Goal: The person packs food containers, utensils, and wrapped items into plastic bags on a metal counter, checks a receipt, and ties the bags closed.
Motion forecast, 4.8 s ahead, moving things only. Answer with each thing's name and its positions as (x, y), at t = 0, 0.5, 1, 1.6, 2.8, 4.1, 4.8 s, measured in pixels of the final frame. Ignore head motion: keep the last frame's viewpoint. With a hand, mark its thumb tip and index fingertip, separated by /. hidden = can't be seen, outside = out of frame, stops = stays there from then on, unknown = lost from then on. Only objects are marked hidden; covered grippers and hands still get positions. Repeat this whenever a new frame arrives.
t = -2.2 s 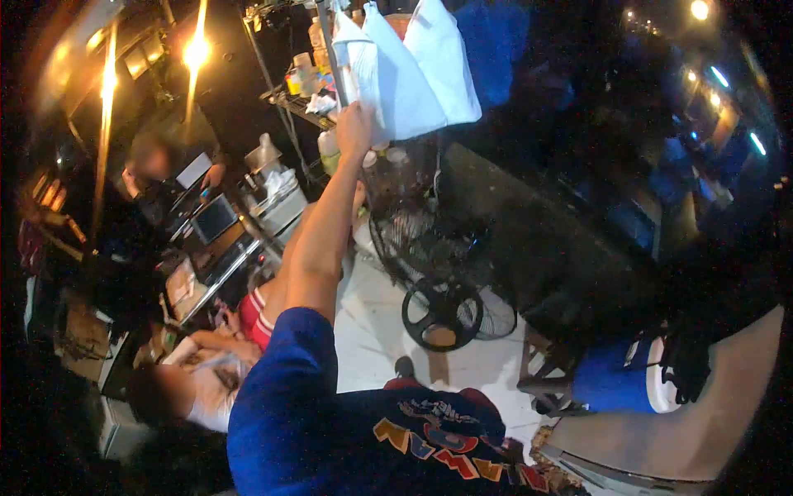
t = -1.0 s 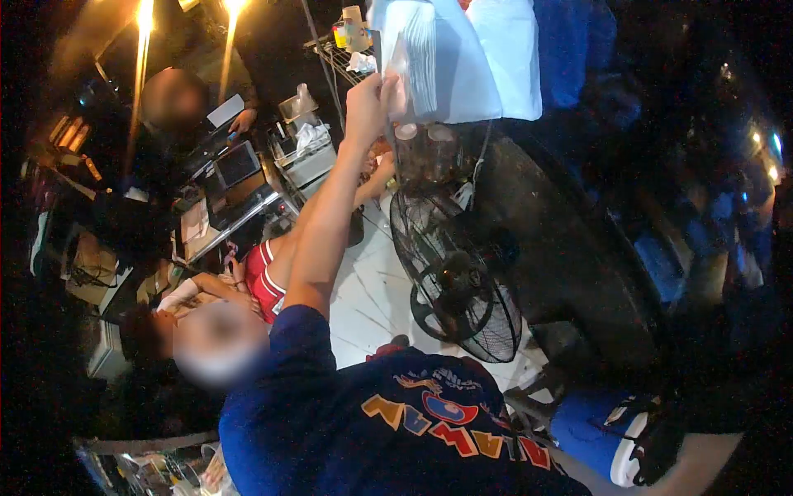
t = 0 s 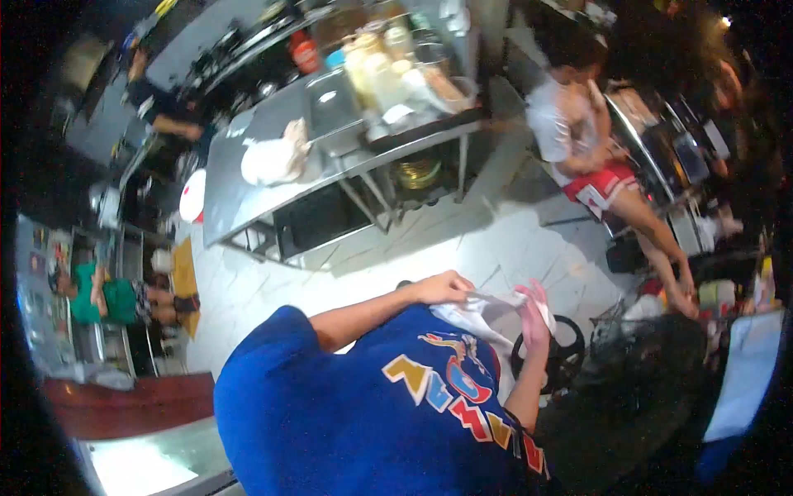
white plastic carrier bag: (483, 316) (287, 235) (242, 187) (220, 176) (226, 194) (302, 203) (219, 191)
left hand: (463, 300)/(454, 303) (250, 233)/(252, 237) (234, 194)/(240, 191) (215, 165)/(214, 164) (229, 177)/(229, 173) (283, 221)/(284, 213) (206, 192)/(209, 180)
right hand: (528, 300)/(533, 282) (312, 198)/(312, 201) (232, 177)/(233, 181) (225, 172)/(232, 177) (235, 179)/(238, 177) (299, 210)/(311, 194) (245, 154)/(248, 143)

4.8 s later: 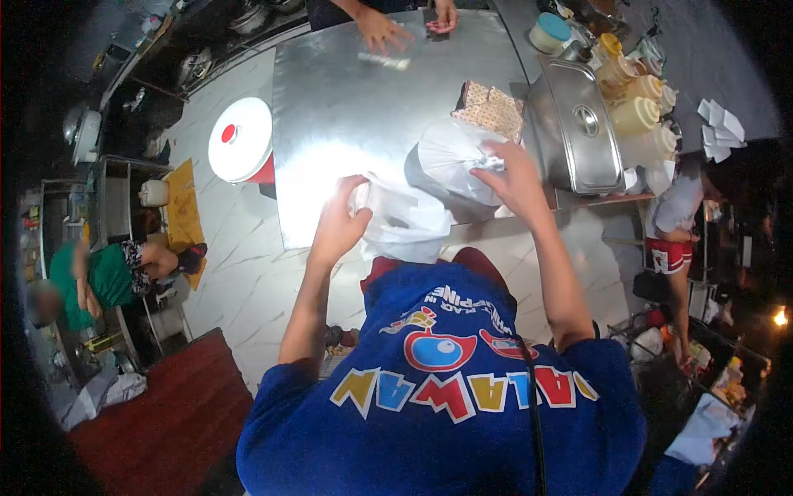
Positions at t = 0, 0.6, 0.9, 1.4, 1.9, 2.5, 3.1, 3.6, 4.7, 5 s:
white plastic carrier bag: (404, 221) (366, 114) (392, 73) (387, 90) (375, 168) (390, 179) (396, 100) (392, 89) (400, 104) (402, 108)
knotted white bag of food containers with receipt: (461, 159) (466, 149) (467, 139) (462, 149) (438, 114) (378, 53) (355, 39) stops
left hand: (363, 210)/(364, 180) (330, 116)/(329, 78) (366, 82)/(369, 39) (349, 106)/(350, 75) (350, 212)/(350, 204) (364, 212)/(366, 210) (367, 108)/(370, 81) (354, 97)/(356, 58) (344, 68)/(345, 51) (340, 70)/(344, 56)
right hand: (483, 170)/(493, 149) (489, 146)/(496, 144) (485, 118)/(486, 99) (502, 168)/(494, 150) (486, 99)/(472, 88) (416, 40)/(411, 33) (430, 120)/(430, 113) (448, 116)/(429, 84) (455, 85)/(442, 74) (447, 95)/(430, 83)

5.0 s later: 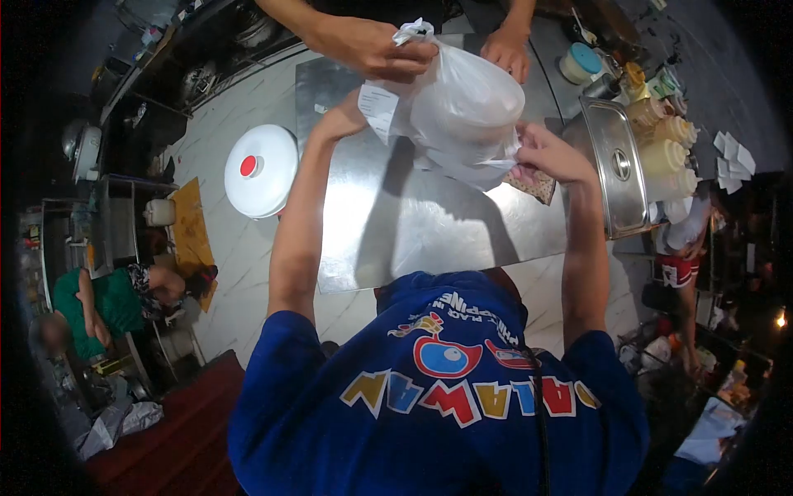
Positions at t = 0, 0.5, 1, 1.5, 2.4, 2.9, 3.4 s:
white plastic carrier bag: (466, 165) (461, 173) (447, 175) (426, 137) (427, 119) (480, 127) (643, 329)
knotted white bag of food containers with receipt: (461, 99) (461, 99) (461, 99) (461, 99) (413, 119) (504, 138) hidden
left hand: (395, 115)/(396, 96) (380, 139)/(386, 118) (381, 140)/(385, 112) (348, 98)/(343, 78) (386, 84)/(374, 58) (469, 80)/(473, 47) (656, 331)/(663, 274)
right hand: (516, 158)/(495, 139) (485, 172)/(489, 174) (485, 180)/(481, 178) (484, 121)/(478, 127) (478, 80)/(475, 87) (563, 101)/(543, 73) (662, 319)/(664, 303)

